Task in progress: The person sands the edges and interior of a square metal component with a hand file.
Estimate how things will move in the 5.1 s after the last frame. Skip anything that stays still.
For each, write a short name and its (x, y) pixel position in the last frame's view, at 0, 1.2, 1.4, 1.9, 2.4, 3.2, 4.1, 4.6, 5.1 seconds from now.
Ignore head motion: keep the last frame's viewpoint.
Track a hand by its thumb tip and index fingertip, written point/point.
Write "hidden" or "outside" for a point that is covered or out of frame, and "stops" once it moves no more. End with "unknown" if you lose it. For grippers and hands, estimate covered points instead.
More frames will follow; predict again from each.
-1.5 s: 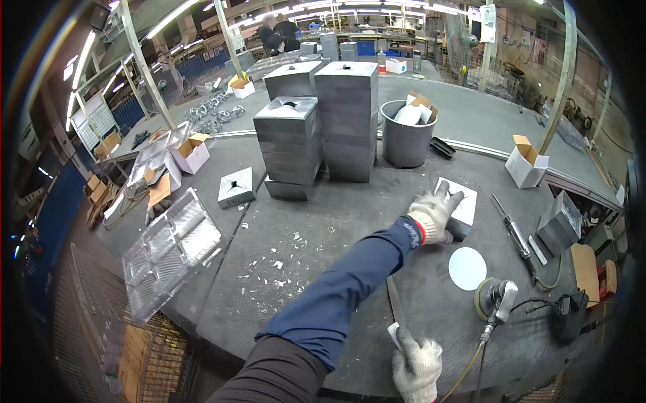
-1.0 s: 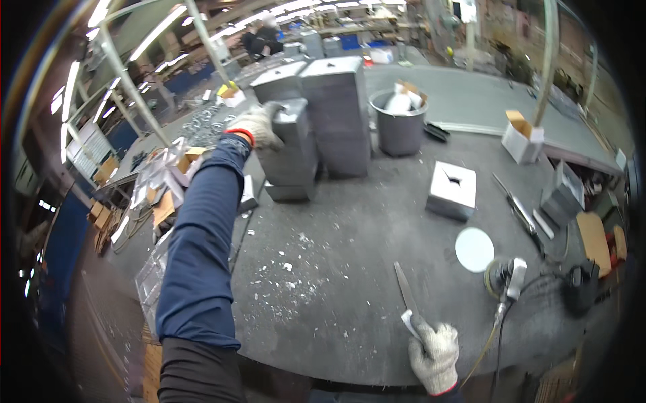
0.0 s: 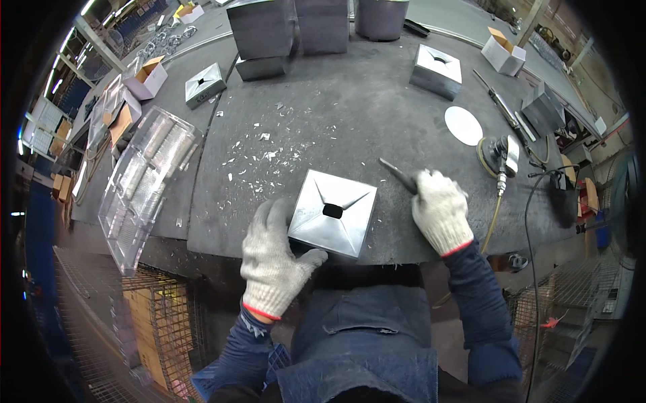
square metal cover with center hole: (332, 214) (342, 228) (342, 229) (331, 224) (325, 222) (328, 225) (330, 225) (330, 222) (330, 235)
flat metal hand file: (407, 181) (382, 240) (371, 229) (433, 241) (415, 238) (388, 205) (381, 221) (389, 236) (390, 234)
left hand: (314, 254)/(285, 201) (354, 173)/(340, 169) (353, 171)/(339, 167) (327, 172)/(321, 166) (330, 267)/(322, 230) (291, 211)/(320, 206) (299, 215)/(328, 211) (298, 218)/(322, 212) (342, 272)/(306, 268)
right hand: (422, 194)/(418, 179) (405, 272)/(392, 242) (396, 259)/(375, 222) (436, 271)/(430, 235) (418, 283)/(408, 244) (381, 212)/(370, 202) (394, 244)/(383, 230) (400, 251)/(388, 235) (400, 251)/(392, 236)

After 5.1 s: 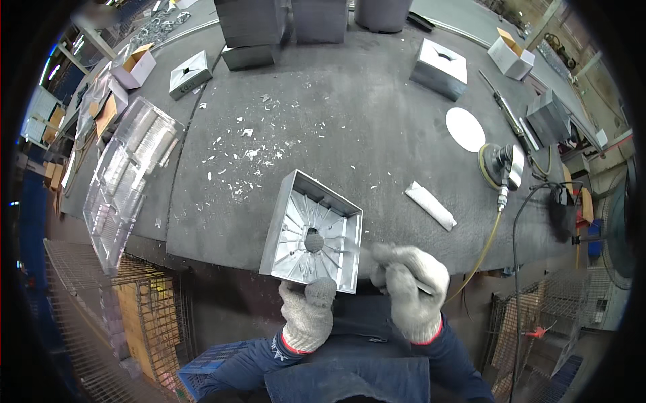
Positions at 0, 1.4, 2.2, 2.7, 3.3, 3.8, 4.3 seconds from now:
square metal cover with center hole: (313, 236) (315, 233) (307, 227) (330, 262) stops
flat metal hand file: (371, 258) (367, 250) (371, 252) (359, 244) (357, 253) (349, 269) (351, 259)
left hand: (324, 275)/(288, 268) (314, 283)/(299, 267) (307, 261)/(290, 227) (294, 212)/(320, 223) (290, 210)/(320, 216) (290, 202)/(323, 216) (291, 207)/(322, 219)
right hand: (385, 264)/(376, 247) (383, 259)/(372, 243) (393, 253)/(383, 242) (364, 248)/(358, 233) (373, 250)/(363, 237) (367, 271)/(356, 260) (366, 275)/(353, 263)

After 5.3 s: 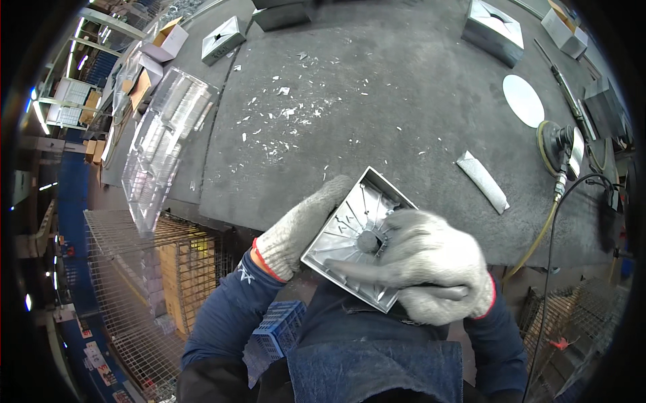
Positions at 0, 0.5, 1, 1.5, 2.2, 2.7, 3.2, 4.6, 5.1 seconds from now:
square metal cover with center hole: (366, 240) (362, 239) (366, 233) (365, 229) (367, 221) (365, 227) (363, 227) (364, 214) (355, 154)
flat metal hand file: (376, 274) (381, 242) (377, 280) (395, 272) (388, 263) (384, 243) (387, 272) (468, 259) (460, 191)
left hand: (331, 187)/(369, 183) (339, 205)/(352, 176) (328, 179)/(354, 182) (327, 172)/(365, 182) (321, 167)/(363, 175) (330, 171)/(361, 180) (329, 169)/(363, 182) (321, 166)/(346, 171) (350, 207)/(339, 151)
right hand: (400, 286)/(382, 264) (397, 275)/(380, 253) (396, 287)/(388, 263) (401, 261)/(390, 247) (385, 253)/(387, 232) (389, 251)/(388, 230) (400, 267)/(395, 247) (451, 251)/(442, 234) (479, 205)/(487, 170)

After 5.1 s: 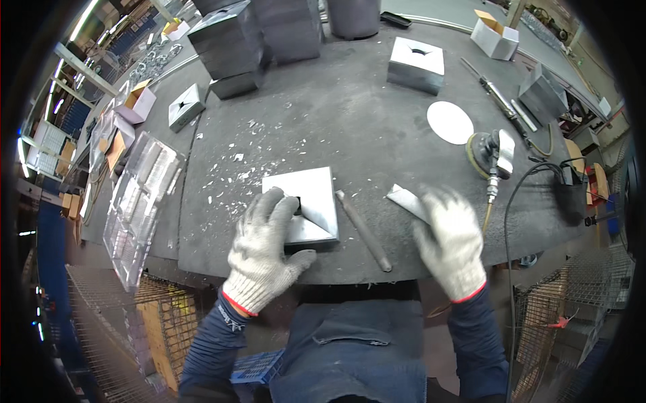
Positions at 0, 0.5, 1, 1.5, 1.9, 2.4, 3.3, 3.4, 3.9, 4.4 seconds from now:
square metal cover with center hole: (300, 207) (311, 205) (314, 182) (312, 183) (309, 183) (304, 192) (288, 187) stops
folded white sandpaper strip: (411, 203) (339, 190) (347, 188) (343, 194) (330, 182) (367, 198) (313, 191) (313, 174) (314, 175) (311, 185)
left hand: (302, 251)/(286, 206) (293, 207)/(282, 210) (311, 175)/(290, 143) (310, 173)/(288, 144) (307, 175)/(281, 151) (280, 192)/(261, 168) (309, 221)/(293, 205) (312, 222)/(295, 208) stops
right hand: (415, 228)/(414, 196) (343, 197)/(340, 178) (356, 222)/(338, 187) (358, 229)/(340, 194) (352, 212)/(338, 182) (359, 214)/(354, 182) (334, 229)/(317, 190) (334, 213)/(317, 173) (330, 205)/(316, 172) (333, 207)/(315, 179)

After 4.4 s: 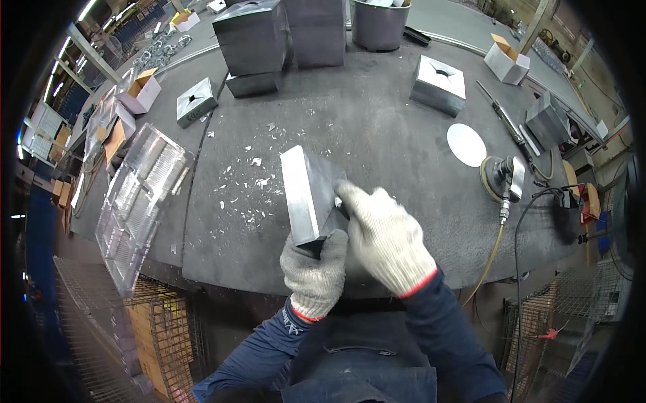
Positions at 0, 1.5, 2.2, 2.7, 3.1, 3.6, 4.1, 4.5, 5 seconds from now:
square metal cover with center hole: (316, 198) (308, 214) (305, 220) (306, 213) (303, 201) (304, 201) (323, 208) (315, 210) (316, 217)
folded white sandpaper strip: (339, 197) (365, 231) (333, 199) (313, 259) (319, 240) (350, 215) (340, 242) (327, 259) (304, 275)
left hand: (337, 231)/(319, 220) (298, 285)/(295, 277) (292, 272)/(304, 221) (301, 258)/(307, 212) (289, 238)/(303, 200) (327, 243)/(304, 205) (299, 246)/(316, 207) (315, 251)/(316, 212) (293, 246)/(312, 207)
right hand: (358, 220)/(342, 191) (363, 246)/(352, 216) (352, 210)/(328, 192) (338, 267)/(322, 242) (352, 236)/(319, 222) (363, 239)/(348, 203) (353, 253)/(336, 228) (354, 271)/(332, 246) (335, 280)/(313, 260)

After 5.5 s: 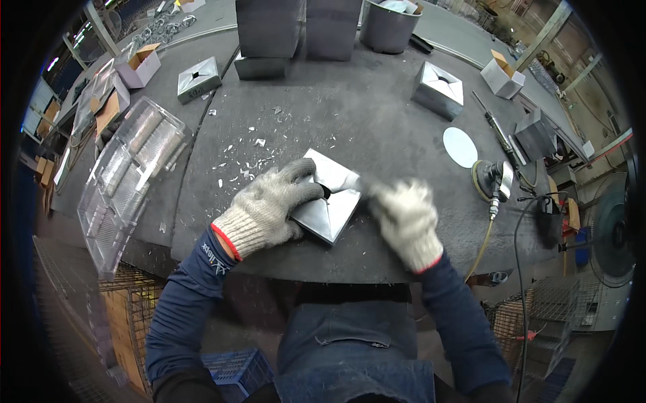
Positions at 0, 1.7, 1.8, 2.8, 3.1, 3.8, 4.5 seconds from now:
square metal cover with center hole: (322, 195) (449, 76) stops
square metal cover with center hole: hidden outside outside (319, 247) (329, 237) (341, 230) (327, 224)
flat metal hand file: (390, 222) (390, 222) (390, 222) (354, 217) (368, 225) (350, 253) (365, 264)
folded white sandpaper strip: (361, 185) (450, 191) stops
left hand: (297, 230)/(316, 192) (290, 7)/outside (277, 5)/outside (300, 269)/(280, 255) (301, 219)/(290, 187) (321, 215)/(324, 188) (318, 212)/(302, 171)
right hand: (372, 215)/(356, 191) (397, 251)/(409, 212) (378, 262)/(387, 221) (367, 237)/(365, 211) (376, 249)/(373, 222) (377, 282)/(355, 249) (380, 289)/(372, 259)

